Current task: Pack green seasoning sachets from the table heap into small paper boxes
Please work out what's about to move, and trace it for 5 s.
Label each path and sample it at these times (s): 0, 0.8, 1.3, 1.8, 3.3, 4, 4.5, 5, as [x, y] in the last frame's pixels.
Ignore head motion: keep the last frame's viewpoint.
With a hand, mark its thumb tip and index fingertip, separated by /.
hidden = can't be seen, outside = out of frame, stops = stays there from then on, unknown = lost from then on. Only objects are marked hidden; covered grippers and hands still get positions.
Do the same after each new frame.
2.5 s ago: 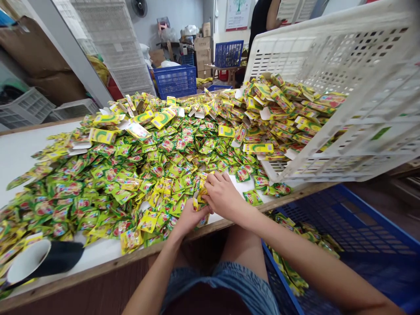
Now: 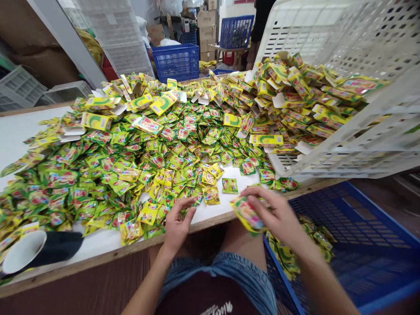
small yellow paper box: [266, 139] [261, 143] [192, 209] [191, 210] [195, 207] [204, 208] stops
bunch of green seasoning sachets: hidden hidden [213, 194] [228, 187] [231, 181] [225, 179] [208, 186] [203, 191]
left hand: [195, 209]/[193, 198] [192, 208]/[189, 196] [190, 207]/[187, 203] [192, 206]/[187, 200] [202, 196]/[201, 185] [217, 202]/[215, 195] [216, 202]/[215, 201] [215, 205]/[212, 201]
right hand: [249, 200]/[241, 198] [251, 150]/[252, 148] [210, 193]/[215, 188] [231, 186]/[232, 179] [232, 188]/[236, 190] [223, 184]/[222, 180] [213, 196]/[209, 196] [209, 196]/[207, 196]

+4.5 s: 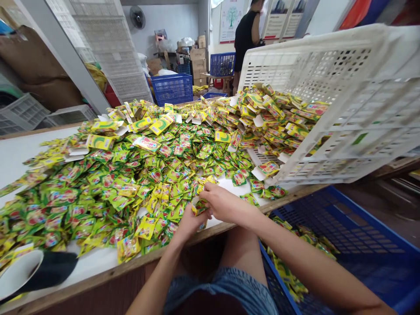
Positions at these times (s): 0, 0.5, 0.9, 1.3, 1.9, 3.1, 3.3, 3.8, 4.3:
bunch of green seasoning sachets: [203, 196] [198, 201] [198, 203] [197, 202] hidden hidden hidden hidden hidden
left hand: [211, 211]/[210, 210] [210, 215]/[208, 210] [205, 209]/[202, 207] [202, 211]/[199, 202] [200, 209]/[199, 200] [204, 214]/[199, 200] stops
right hand: [208, 205]/[204, 205] [204, 205]/[202, 206] [197, 202]/[197, 197] [196, 196]/[199, 195] [195, 202]/[197, 205] [201, 208]/[198, 206] [201, 208]/[198, 208] [197, 209]/[198, 212] [199, 210]/[196, 207]

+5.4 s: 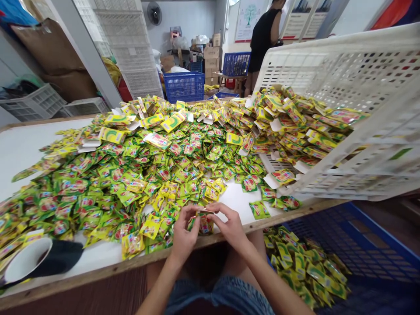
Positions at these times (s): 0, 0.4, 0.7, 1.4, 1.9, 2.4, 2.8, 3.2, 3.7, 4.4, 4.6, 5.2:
small yellow paper box: [205, 222] [204, 224] [205, 223] [241, 223] hidden hidden hidden hidden hidden hidden hidden hidden
small yellow paper box: [156, 140] [156, 140] [156, 140] [156, 140] [158, 140] [154, 165] [175, 197] [197, 210] [202, 215] [209, 221] stops
bunch of green seasoning sachets: hidden hidden hidden hidden hidden [215, 189] [214, 193] [215, 199] [223, 198] [206, 201] [205, 204] hidden
left hand: [201, 218]/[198, 210] [198, 220]/[198, 213] [198, 214]/[200, 212] [196, 223]/[192, 208] [167, 140]/[160, 136] [153, 164]/[144, 157] [173, 194]/[169, 183] [196, 208]/[195, 197] [202, 213]/[198, 195] [210, 220]/[208, 210] [208, 220]/[205, 209] [205, 219]/[199, 206]
right hand: [210, 216]/[207, 212] [206, 215]/[204, 215] [205, 210]/[205, 212] [246, 211]/[238, 210] [253, 237]/[247, 232] [226, 194]/[224, 193] [218, 191]/[221, 185] [215, 193]/[215, 196] [222, 195]/[224, 191] [214, 206]/[208, 204] [209, 207]/[202, 197] [213, 211]/[213, 205]

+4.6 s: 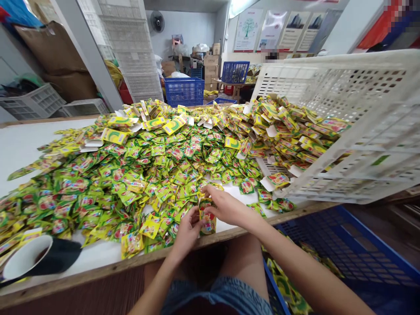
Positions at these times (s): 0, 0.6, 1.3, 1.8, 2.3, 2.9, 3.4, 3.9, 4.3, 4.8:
small yellow paper box: [207, 220] [206, 217] [208, 220] [209, 219] [241, 217] hidden hidden hidden hidden hidden
bunch of empty yellow paper boxes: hidden hidden hidden hidden [271, 127] [282, 121] [244, 133] [233, 161] [231, 174] [231, 179]
left hand: [207, 219]/[205, 209] [205, 218]/[199, 206] [204, 217]/[207, 213] [204, 210]/[205, 208] [200, 217]/[200, 208] [202, 219]/[205, 216] [203, 216]/[206, 214] [204, 216]/[207, 214] [205, 216]/[208, 215] [208, 220]/[210, 218]
right hand: [209, 206]/[203, 197] [213, 211]/[213, 205] [211, 213]/[207, 212] [211, 205]/[208, 207] [242, 208]/[237, 211] [278, 111]/[294, 105] [257, 116]/[262, 117] [228, 153]/[229, 151] [232, 171]/[226, 172] [285, 218]/[292, 206]

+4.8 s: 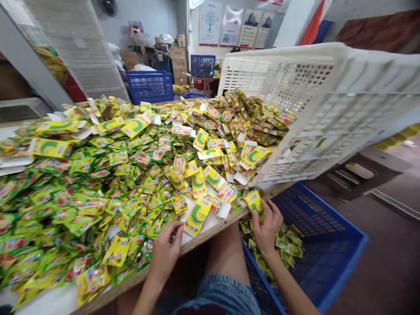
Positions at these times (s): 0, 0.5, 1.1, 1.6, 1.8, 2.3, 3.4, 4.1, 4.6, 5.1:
small yellow paper box: [198, 216] [197, 218] [155, 243] [160, 240] [161, 243] [163, 243] [161, 238] [158, 235] [156, 236] [167, 233]
small yellow paper box: [254, 203] [238, 206] [205, 206] stops
bunch of green seasoning sachets: hidden hidden hidden [165, 202] [157, 200] [157, 199] [179, 201] [160, 221] [157, 224] hidden
left hand: [183, 227]/[186, 224] [185, 236]/[185, 218] [166, 245]/[166, 235] [170, 241]/[169, 229] [170, 244]/[170, 230] [169, 244]/[168, 233] [168, 238]/[163, 225] [174, 232]/[173, 226] [172, 232]/[171, 227] [180, 231]/[176, 218]
right hand: [256, 207]/[261, 194] [237, 216]/[242, 199] [195, 221]/[197, 222] [159, 203]/[163, 198] [152, 205]/[154, 200] [153, 208]/[148, 194] [180, 206]/[180, 192] [169, 214]/[156, 220] [159, 225]/[156, 221] [177, 222]/[176, 214]

